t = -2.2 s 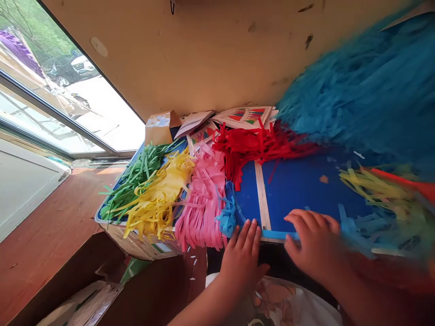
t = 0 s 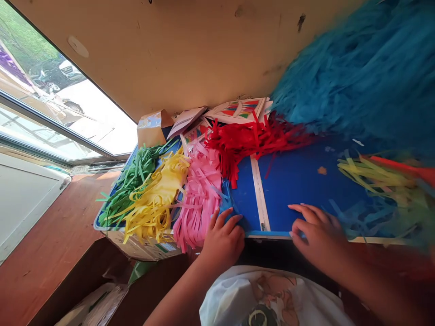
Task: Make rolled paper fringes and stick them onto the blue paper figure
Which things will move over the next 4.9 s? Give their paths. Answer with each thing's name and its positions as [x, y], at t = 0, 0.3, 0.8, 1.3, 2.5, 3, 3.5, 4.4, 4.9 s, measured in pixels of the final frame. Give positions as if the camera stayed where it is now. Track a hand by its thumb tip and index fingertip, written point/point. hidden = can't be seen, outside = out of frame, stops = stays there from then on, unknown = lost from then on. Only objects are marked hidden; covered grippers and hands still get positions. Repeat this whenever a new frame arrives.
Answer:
rolled light blue paper fringe: [268, 235] [269, 233] [280, 235] [276, 228] [285, 240] [289, 242] [308, 285] [306, 283] [322, 303]
left hand: [242, 232]/[243, 233] [243, 232]/[245, 233] [272, 256]/[276, 236] [253, 246]/[259, 232] [277, 239]/[280, 234] [286, 247]/[289, 241] [344, 315]/[355, 309] [333, 283]/[337, 281] [319, 279]/[323, 280]
right hand: [298, 228]/[299, 236] [297, 226]/[298, 235] [295, 225]/[289, 225] [263, 243]/[257, 223] [298, 247]/[298, 244] [297, 252]/[296, 250] unknown

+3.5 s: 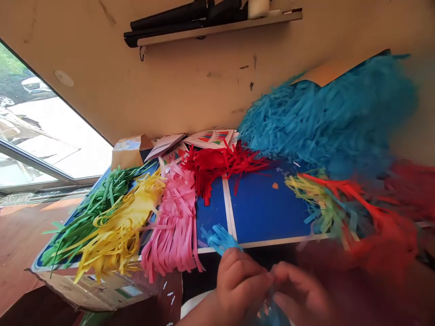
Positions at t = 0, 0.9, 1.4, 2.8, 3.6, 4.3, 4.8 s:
rolled light blue paper fringe: [248, 270] [255, 277] [265, 291] [263, 264] [243, 226] [244, 242] [244, 241]
left hand: [267, 285]/[274, 279] [269, 270]/[274, 269] [261, 270]/[266, 271] [266, 266]/[267, 268] [250, 190]/[248, 193] [255, 204]/[257, 203] [252, 201]/[254, 201]

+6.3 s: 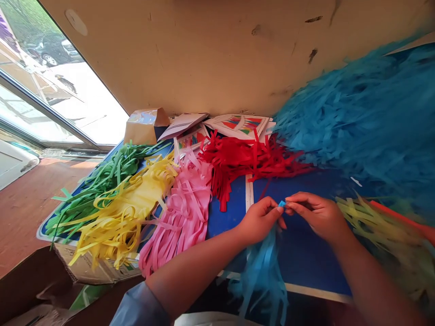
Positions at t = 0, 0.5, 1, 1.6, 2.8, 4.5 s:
rolled light blue paper fringe: [262, 261] [263, 262] [264, 264] [262, 264] [263, 259] outside
left hand: [286, 206]/[279, 214] [286, 207]/[282, 213] [282, 213]/[283, 218] [281, 211]/[282, 218] [282, 212]/[284, 218] [283, 204]/[281, 205]

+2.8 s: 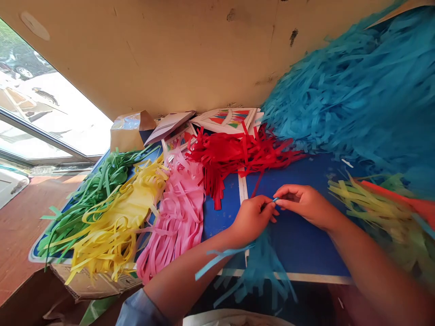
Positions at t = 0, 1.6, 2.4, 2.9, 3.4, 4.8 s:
rolled light blue paper fringe: [260, 254] outside hidden outside hidden hidden
stack of light blue fringed paper sheets: hidden outside outside outside outside [430, 184]
bunch of yellow, orange and blue rolled tassels: [381, 206] [381, 206] [381, 206] [381, 206] [381, 206] [351, 198]
left hand: [275, 204]/[278, 210] [274, 196]/[274, 197] [292, 234]/[288, 227] [368, 283]/[345, 260] [408, 310]/[385, 248] outside

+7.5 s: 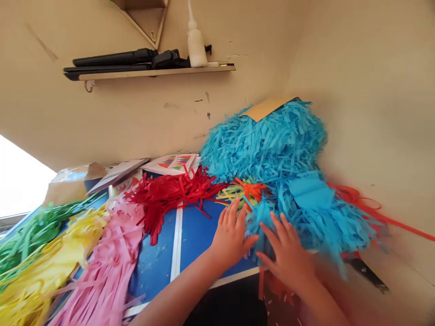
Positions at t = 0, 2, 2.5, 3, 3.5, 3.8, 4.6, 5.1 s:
bunch of yellow, orange and blue rolled tassels: [246, 197] [269, 194] [269, 194] [269, 194] [269, 194] [269, 194] hidden hidden
red fringed paper sheets: [170, 193] [170, 193] [170, 193] [161, 195] [158, 193] [163, 193] [163, 191] [160, 194]
left hand: [256, 238]/[247, 209] outside [153, 318]/[158, 302] [129, 297]/[134, 284] [166, 198]/[168, 188] [156, 210]/[153, 209] [169, 204]/[171, 196] [141, 204]/[141, 199]
right hand: [260, 246]/[260, 223] [258, 231]/[258, 223] [234, 233]/[237, 229] [175, 194]/[174, 188] [166, 200]/[165, 203] [171, 200]/[175, 193] [158, 216]/[155, 213] [170, 205]/[165, 198]

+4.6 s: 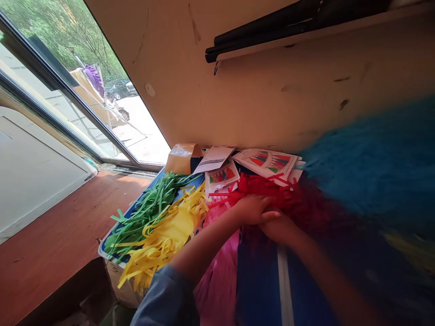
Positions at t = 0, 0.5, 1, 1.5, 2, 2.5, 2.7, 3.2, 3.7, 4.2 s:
red fringed paper sheets: [272, 196] [263, 195] [264, 199] [260, 198] [262, 199] [258, 195] [256, 193] [259, 196] [255, 195] [261, 189]
left hand: [277, 214]/[273, 201] [241, 197]/[239, 191] [244, 199]/[239, 189] [247, 223]/[243, 217] [243, 210]/[245, 207] [256, 224]/[254, 216] [257, 226]/[258, 212] [262, 231]/[262, 215] [287, 227]/[282, 211] [268, 206]/[263, 196]
right hand: [256, 218]/[249, 211] [267, 210]/[260, 198] [263, 217]/[260, 216] [265, 211]/[264, 193] [260, 226]/[256, 222] [259, 202]/[257, 192] [258, 199]/[258, 191] [267, 195]/[263, 196] [271, 183]/[270, 186] [279, 173]/[277, 175]

